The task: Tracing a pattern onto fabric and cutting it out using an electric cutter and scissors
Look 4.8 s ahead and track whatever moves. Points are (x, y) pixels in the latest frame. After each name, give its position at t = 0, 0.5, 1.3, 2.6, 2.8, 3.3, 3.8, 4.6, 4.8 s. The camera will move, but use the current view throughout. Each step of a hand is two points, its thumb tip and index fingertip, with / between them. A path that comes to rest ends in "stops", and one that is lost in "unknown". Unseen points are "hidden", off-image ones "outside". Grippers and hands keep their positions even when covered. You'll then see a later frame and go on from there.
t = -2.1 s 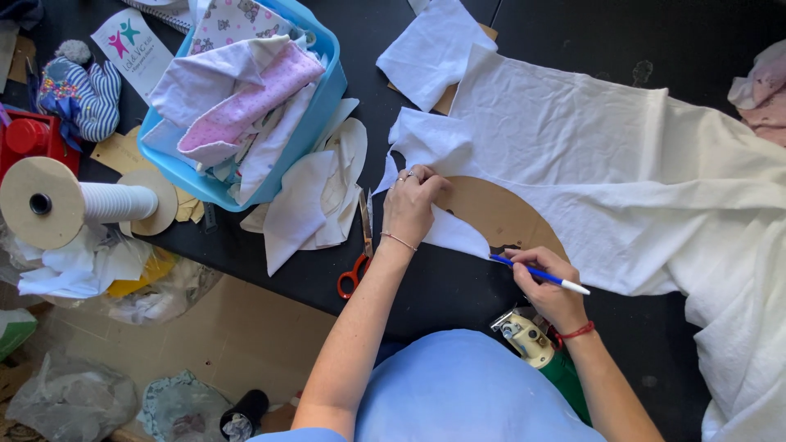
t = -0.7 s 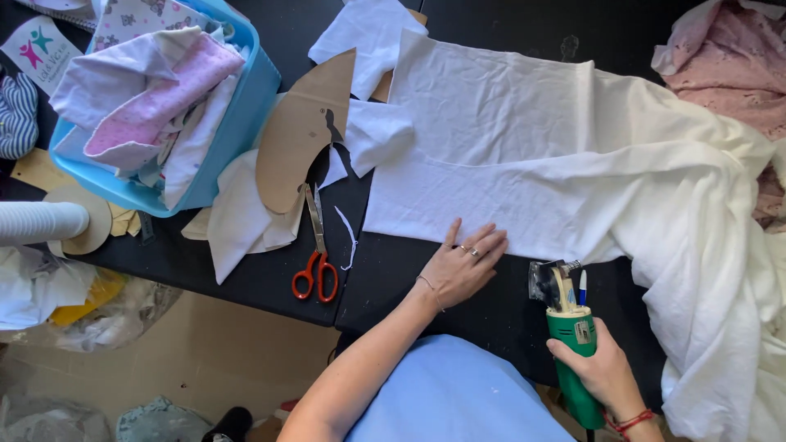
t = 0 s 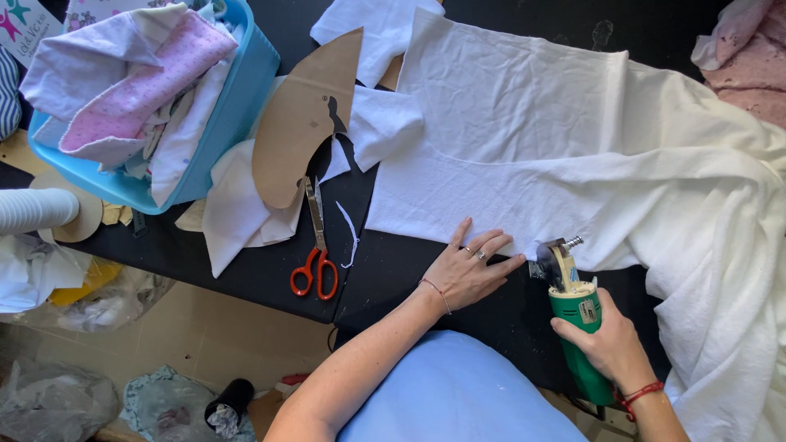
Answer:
green electric fabric cutter: (577, 319) (577, 280) (543, 199) (437, 146) (428, 146) (493, 229) (488, 322) (474, 293) (471, 284)
left hand: (506, 273)/(522, 259) (505, 273)/(519, 259) (502, 270)/(512, 259) (494, 275)/(497, 263) (494, 273)/(498, 262) (459, 276)/(469, 258) (413, 268)/(416, 247) stops
right hand: (555, 323)/(576, 306) (554, 292)/(572, 264) (531, 226)/(543, 199) (463, 173)/(451, 141) (452, 173)/(447, 143) (487, 253)/(495, 199) (471, 328)/(493, 310) (460, 296)/(483, 277) (451, 294)/(485, 268)

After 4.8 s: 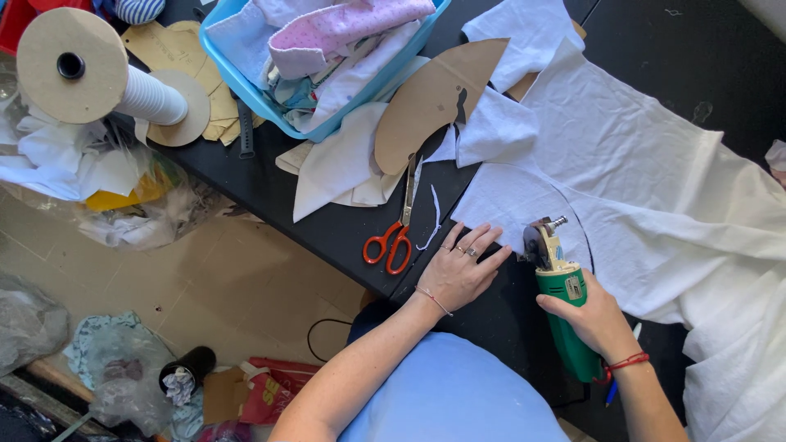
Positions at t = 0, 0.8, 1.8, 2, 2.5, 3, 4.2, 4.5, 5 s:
green electric fabric cutter: (562, 292) (554, 243) (523, 262) (554, 330) (601, 376) stops
red-handled scissors: (403, 225) (403, 225) (403, 225) (403, 225) (403, 225) (403, 225) (408, 220) (439, 247) (514, 331)
curved white fabric piece: (547, 206) (547, 206) (547, 206) (547, 206) (559, 227) (580, 256) (365, 296) (380, 301) (444, 292)
left hand: (497, 268)/(511, 247) (499, 268)/(509, 249) (433, 195)/(442, 189) (426, 188)/(437, 182) (498, 188)/(486, 166) (527, 246)/(529, 234) (363, 294)/(361, 279) (393, 297)/(386, 280) (460, 286)/(458, 263)
right hand: (533, 299)/(561, 286) (527, 262)/(548, 230) (505, 277)/(516, 253) (531, 340)/(549, 312) (568, 378)/(625, 381) (573, 314)/(619, 284) (396, 254)/(407, 234) (439, 291)/(449, 256) (520, 386)/(495, 344)

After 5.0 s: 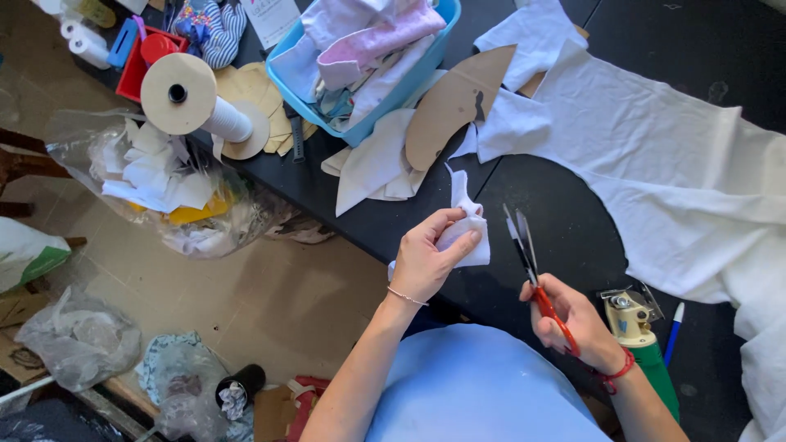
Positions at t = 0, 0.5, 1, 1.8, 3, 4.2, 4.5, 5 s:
red-handled scissors: (536, 285) (534, 290) (530, 281) (539, 297) (541, 300) (548, 298) (557, 284) (535, 285)
curved white fabric piece: (464, 241) (484, 236) (489, 243) (478, 263) (479, 272) (476, 275) (466, 262) (423, 243)
left hand: (478, 234)/(476, 220) (502, 231)/(490, 199) (509, 241)/(497, 201) (503, 248)/(490, 242) (504, 259)/(499, 263) (501, 263)/(496, 268) (477, 238)/(473, 245) (422, 212)/(419, 215)
right hand: (541, 326)/(520, 302) (529, 330)/(515, 302) (522, 323)/(512, 292) (526, 351)/(523, 315) (533, 350)/(527, 317) (538, 342)/(537, 311) (542, 315)/(554, 303) (541, 317)/(543, 290)

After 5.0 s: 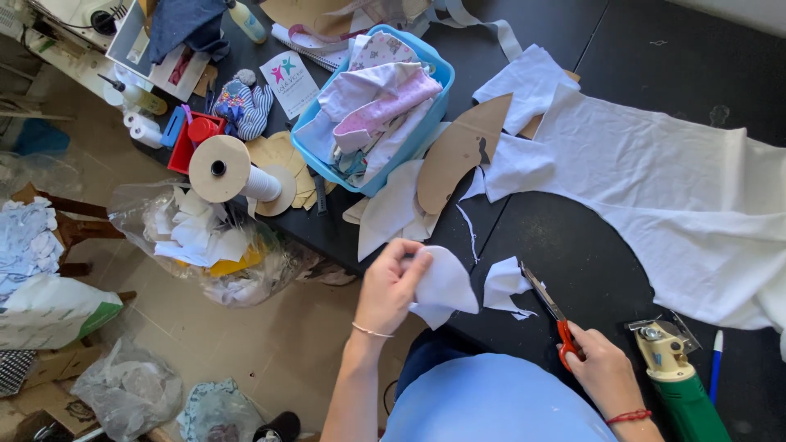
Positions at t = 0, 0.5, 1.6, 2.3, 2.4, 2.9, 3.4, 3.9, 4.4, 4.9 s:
curved cardboard pattern template: (458, 150) (458, 150) (458, 150) (458, 150) (458, 150) (458, 150) (458, 150) (458, 150) (458, 150) (519, 167)
red-handled scissors: (558, 318) (560, 319) (631, 246) (581, 310) (576, 309) (568, 278) (593, 270) (587, 322) (552, 308) (552, 308)
large white fabric sheet: (688, 203) (688, 203) (765, 192) (535, 150) stops
curved white fabric piece: (440, 282) (390, 218) (391, 217) (391, 217) (391, 217) (391, 217) (391, 217) (391, 217) (376, 218) (342, 270)
bunch of white fabric scraps: (505, 285) (505, 285) (590, 221) (452, 314) (430, 322) (258, 298) (142, 220) (198, 227) stops
left hand: (429, 257)/(428, 259) (451, 220)/(435, 196) (580, 230)/(580, 219) (455, 326)/(463, 326) (430, 335)/(442, 335) (246, 305)/(237, 298) (139, 217)/(135, 222) (314, 236)/(308, 227) (343, 261)/(341, 253) (322, 292)/(336, 274)
right hand: (567, 351)/(566, 323) (564, 353)/(564, 330) (624, 261)/(590, 262) (558, 332)/(560, 328) (555, 332)/(559, 328) (575, 308)/(582, 286) (585, 300)/(602, 286) (574, 349)/(593, 337) (449, 200)/(470, 192) (529, 191)/(546, 183)

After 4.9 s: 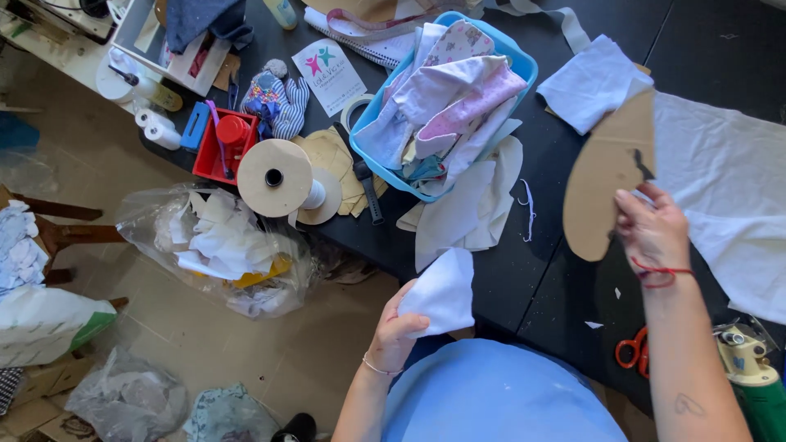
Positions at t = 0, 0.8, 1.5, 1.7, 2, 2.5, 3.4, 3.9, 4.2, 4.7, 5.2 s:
curved cardboard pattern template: (607, 169) (666, 217) stops
curved white fabric piece: (440, 292) (537, 264) (584, 243) (531, 246) hidden hidden hidden (603, 234) (603, 234) (603, 234) hidden
curved white fabric piece: (451, 215) (447, 214) (532, 277) (555, 269) (538, 264) (536, 264) (542, 264) (543, 260) (544, 257) stops
cream curved fabric piece: (496, 196) (496, 196) (496, 196) (496, 196) (496, 196) (493, 183) (513, 204) (562, 254) (563, 254) (590, 277) (593, 298)
left hand: (428, 320)/(433, 297) (452, 285)/(456, 273) (528, 325)/(527, 305) (511, 314)/(505, 300) (437, 244)/(440, 230) (423, 218)/(430, 217) (462, 216)/(464, 224) (515, 309)/(521, 294) (511, 286)/(494, 259) (549, 302)/(543, 279) (560, 314)/(572, 306)
right hand: (617, 195)/(633, 186) (583, 259)/(615, 235) (566, 244)/(526, 248) (571, 248)/(580, 219) (576, 255)/(606, 225) (577, 261)/(617, 224) (578, 257)/(609, 231) (606, 249)/(577, 243) (570, 275)/(576, 253) (590, 280)/(592, 265) (606, 284)/(567, 278)

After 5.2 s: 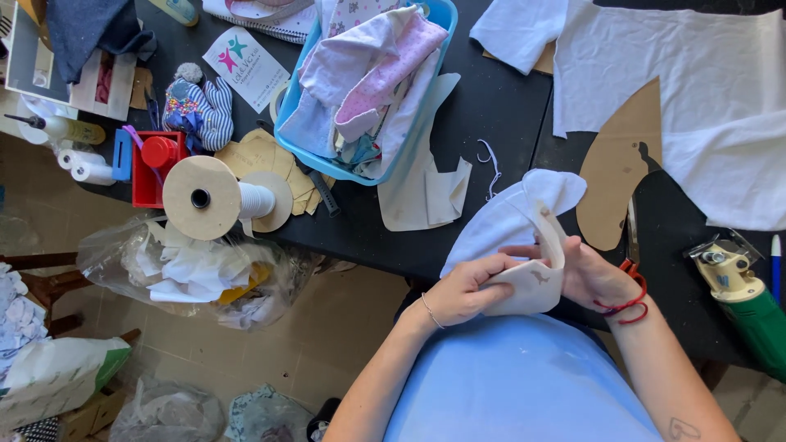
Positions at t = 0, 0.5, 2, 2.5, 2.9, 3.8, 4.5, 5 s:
curved white fabric piece: (504, 219) (504, 219) (504, 219) (504, 219) (504, 219) (532, 180) (395, 262) (305, 316)
cream curved fabric piece: (534, 273) (513, 232) (555, 210) (555, 210) (555, 210) (553, 206) (498, 245) (276, 363)
cream curved fabric piece: (415, 180) (415, 180) (505, 242) (484, 223) (492, 262) (509, 233) (494, 266) (337, 347)
left hand: (517, 286)/(529, 274) (443, 248)/(443, 231) (481, 281)/(510, 284) (464, 238)/(475, 251) (474, 269)/(454, 276) (491, 258)/(463, 240) (472, 336)/(456, 298) unknown
right hand: (566, 240)/(530, 239) (556, 221)/(592, 185) (541, 274)/(538, 220) (513, 277)/(513, 269) (530, 257)/(524, 226) (539, 243)/(534, 254) (548, 227)/(518, 227) (330, 356)/(336, 328)

